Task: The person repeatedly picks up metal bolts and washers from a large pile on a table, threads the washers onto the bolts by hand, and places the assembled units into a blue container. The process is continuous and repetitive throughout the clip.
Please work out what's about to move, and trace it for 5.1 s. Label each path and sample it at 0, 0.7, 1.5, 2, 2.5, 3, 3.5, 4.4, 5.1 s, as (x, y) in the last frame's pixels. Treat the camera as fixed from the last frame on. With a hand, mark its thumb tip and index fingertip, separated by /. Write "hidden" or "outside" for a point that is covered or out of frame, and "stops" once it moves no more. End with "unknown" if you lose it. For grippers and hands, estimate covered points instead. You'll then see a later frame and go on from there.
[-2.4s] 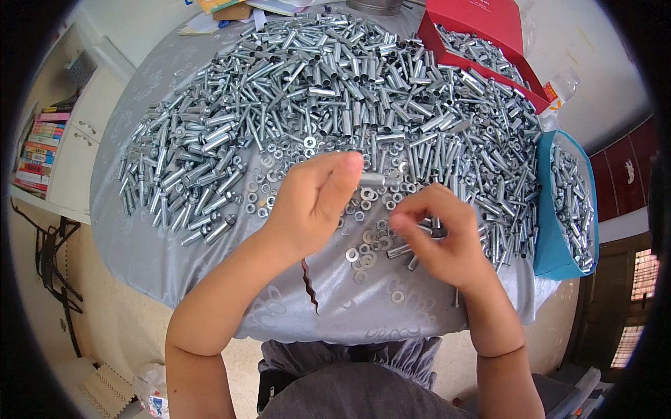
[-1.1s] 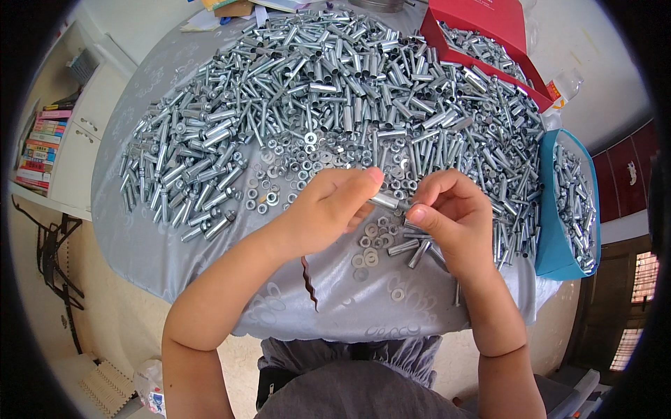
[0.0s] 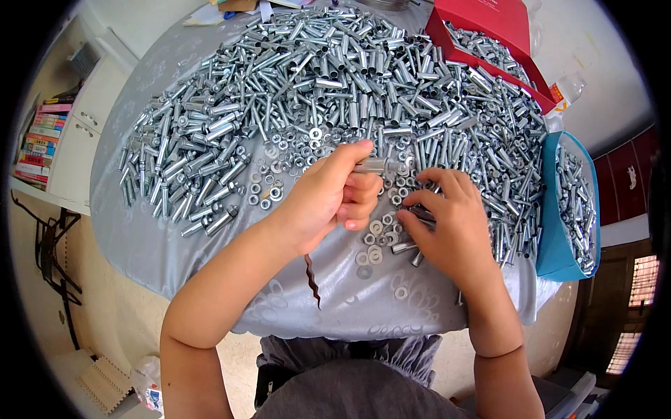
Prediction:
steel sleeve anchor bolt: (372, 166) (391, 193) (388, 187) (394, 193) (363, 154) (382, 176) (388, 187) (397, 203) (399, 206)
flat steel washer: (389, 166) (405, 198) (402, 191) (409, 198) (379, 153) (396, 178) (404, 191) (411, 209) (414, 214)
small steel lock washer: hidden (423, 199) (412, 194) (413, 200) (382, 153) (399, 179) (406, 192) hidden hidden
steel hex nut: hidden hidden hidden hidden (392, 238) (420, 201) (416, 196) (416, 210) (419, 216)
left hand: (364, 139)/(331, 186) (388, 164)/(362, 202) (384, 161)/(368, 202) (384, 158)/(367, 206) (350, 129)/(327, 177) (372, 149)/(352, 189) (380, 158)/(356, 200) (387, 171)/(365, 218) (390, 175)/(376, 222)
right hand: (412, 213)/(419, 205) (428, 202)/(425, 191) (417, 207)/(416, 191) (403, 224)/(417, 194) (394, 249)/(393, 234) (416, 218)/(428, 192) (413, 211)/(423, 188) (416, 211)/(410, 234) (407, 219)/(409, 225)

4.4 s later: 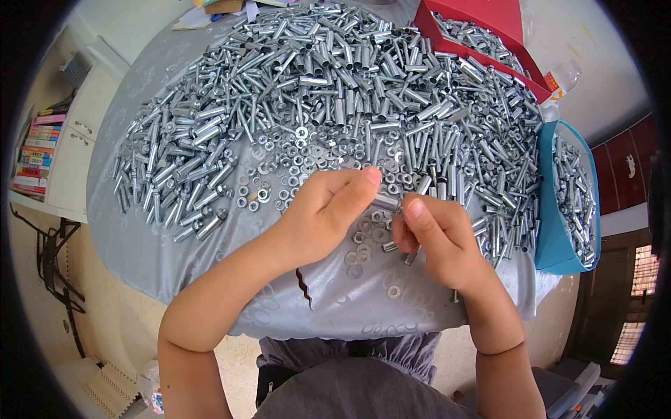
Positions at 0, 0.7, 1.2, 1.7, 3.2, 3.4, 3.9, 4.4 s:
steel sleeve anchor bolt: (385, 201) (386, 204) (385, 199) (385, 200) (394, 211) (391, 214) (165, 107) (151, 139)
left hand: (372, 169)/(353, 217) (375, 172)/(365, 220) (374, 167)/(361, 217) (378, 170)/(368, 217) (391, 203)/(379, 210) (390, 204)/(369, 219) (160, 105)/(176, 129) (149, 125)/(151, 132)
right hand: (404, 209)/(400, 232) (395, 217)/(398, 222) (390, 223)/(394, 220) (389, 223)/(396, 200) (393, 217)/(400, 239) (398, 219)/(403, 251) (415, 186)/(411, 218) (420, 185)/(414, 215)

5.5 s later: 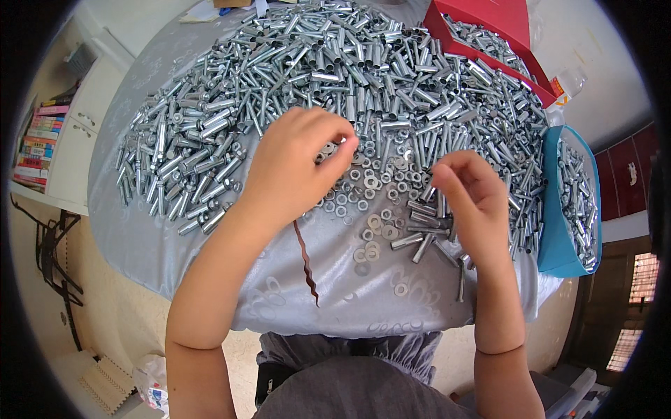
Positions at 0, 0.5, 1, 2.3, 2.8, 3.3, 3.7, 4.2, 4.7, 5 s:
steel bolt with flared head: hidden hidden hidden (387, 153) (391, 155) (403, 175) (413, 184) (412, 193) (425, 181) (422, 182)
steel anchor sleeve tube: hidden hidden (422, 208) (411, 200) (398, 181) (405, 186) (413, 190) (412, 196) (423, 182) (422, 182)
left hand: (344, 140)/(343, 133) (368, 168)/(371, 145) (384, 191)/(391, 166) (382, 170)/(385, 152) (390, 165)/(389, 145) (397, 191)/(398, 161) (401, 182)/(395, 174) (404, 195)/(404, 183) (402, 187)/(407, 177) (401, 183)/(408, 172)
right hand: (436, 173)/(436, 171) (429, 181)/(426, 166) (425, 214)/(426, 198) (408, 208)/(407, 188) (402, 205)/(416, 162) (407, 200)/(419, 163) (411, 201)/(424, 168) (404, 214)/(415, 181) (417, 202)/(445, 151) (446, 175)/(437, 173)

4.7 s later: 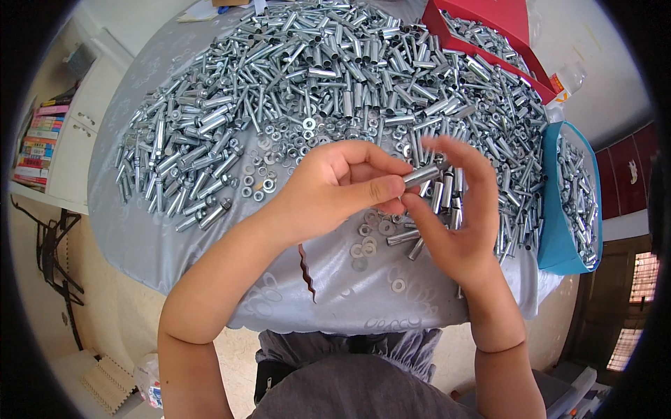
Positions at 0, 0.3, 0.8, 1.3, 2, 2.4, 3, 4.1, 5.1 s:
steel bolt with flared head: (421, 175) (418, 176) (386, 179) (368, 140) (365, 137) (367, 143) (396, 182) (394, 183) (376, 166)
steel anchor sleeve tube: (419, 176) (418, 176) (380, 179) (365, 141) (362, 138) (365, 144) (394, 182) (391, 183) (374, 166)
flat steel washer: hidden (386, 227) (386, 227) (386, 227) (386, 234) (386, 224) (421, 182) (404, 183) (389, 166)
left hand: (398, 181)/(403, 171) (397, 176)/(404, 166) (398, 176)/(400, 192) (352, 118)/(339, 175) (350, 117)/(336, 168) (355, 123)/(349, 174) (386, 158)/(371, 207) (386, 149)/(371, 203) (370, 132)/(340, 186)
right hand: (413, 196)/(441, 145) (443, 168)/(434, 167) (415, 187)/(411, 183) (409, 210)/(404, 199) (400, 234)/(397, 228) (401, 225)/(400, 216) (427, 180)/(424, 171) (411, 210)/(412, 187) (404, 222)/(394, 209)

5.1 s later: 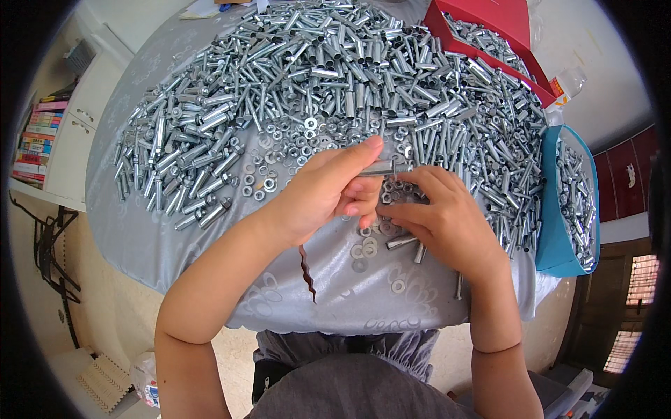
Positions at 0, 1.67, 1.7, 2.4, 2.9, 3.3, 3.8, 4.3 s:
steel bolt with flared head: (380, 168) (393, 193) (393, 192) (377, 164) (384, 174) (389, 183) (400, 195) (401, 201)
steel anchor sleeve tube: (377, 168) (391, 193) (391, 192) (375, 164) (382, 174) (387, 183) (398, 195) (400, 201)
flat steel washer: (393, 168) (406, 195) (404, 194) (392, 164) (396, 174) (402, 184) (410, 197) (411, 203)
small steel lock washer: (382, 212) (411, 197) (409, 196) (395, 164) (400, 175) (405, 185) (412, 198) hidden
steel hex nut: hidden hidden hidden (368, 229) (421, 184) (414, 186) (420, 200) (421, 206)
left hand: (374, 134)/(344, 186) (396, 160)/(367, 210) (395, 159)/(366, 208) (374, 133)/(342, 180) (383, 144)/(353, 188) (389, 152)/(361, 198) (395, 170)/(371, 218) (399, 179)/(376, 224)
right hand: (405, 223)/(396, 210) (404, 209)/(413, 192) (404, 208)/(413, 191) (378, 238)/(377, 221) (417, 195)/(426, 175) (413, 198)/(418, 177) (417, 205)/(410, 200) (404, 212)/(414, 225)

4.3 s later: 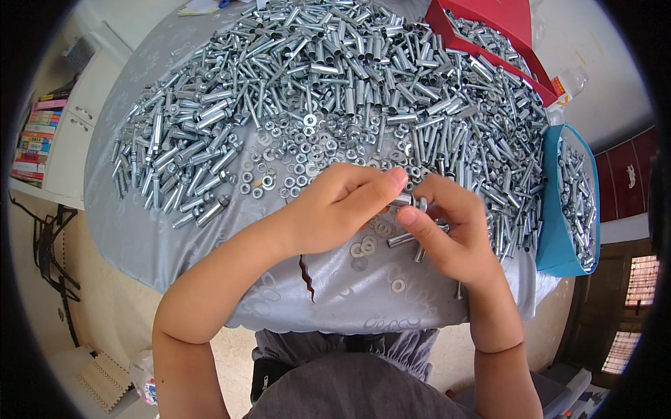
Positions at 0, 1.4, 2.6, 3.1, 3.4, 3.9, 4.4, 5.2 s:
steel bolt with flared head: (402, 199) (399, 197) (273, 70) hidden hidden hidden hidden hidden
steel anchor sleeve tube: (401, 199) (397, 197) (272, 71) hidden hidden hidden hidden hidden
left hand: (400, 177)/(376, 223) (396, 173)/(371, 217) (246, 60)/(267, 112) (143, 94)/(166, 88) (284, 77)/(284, 75) (332, 129)/(336, 102) (330, 129)/(332, 108) (326, 129)/(324, 122)
right hand: (404, 210)/(414, 223) (403, 220)/(413, 202) (410, 202)/(416, 192) (416, 192)/(419, 188) (421, 183)/(424, 180) (421, 190)/(424, 186) (422, 189)/(424, 186) (424, 207)/(423, 201)

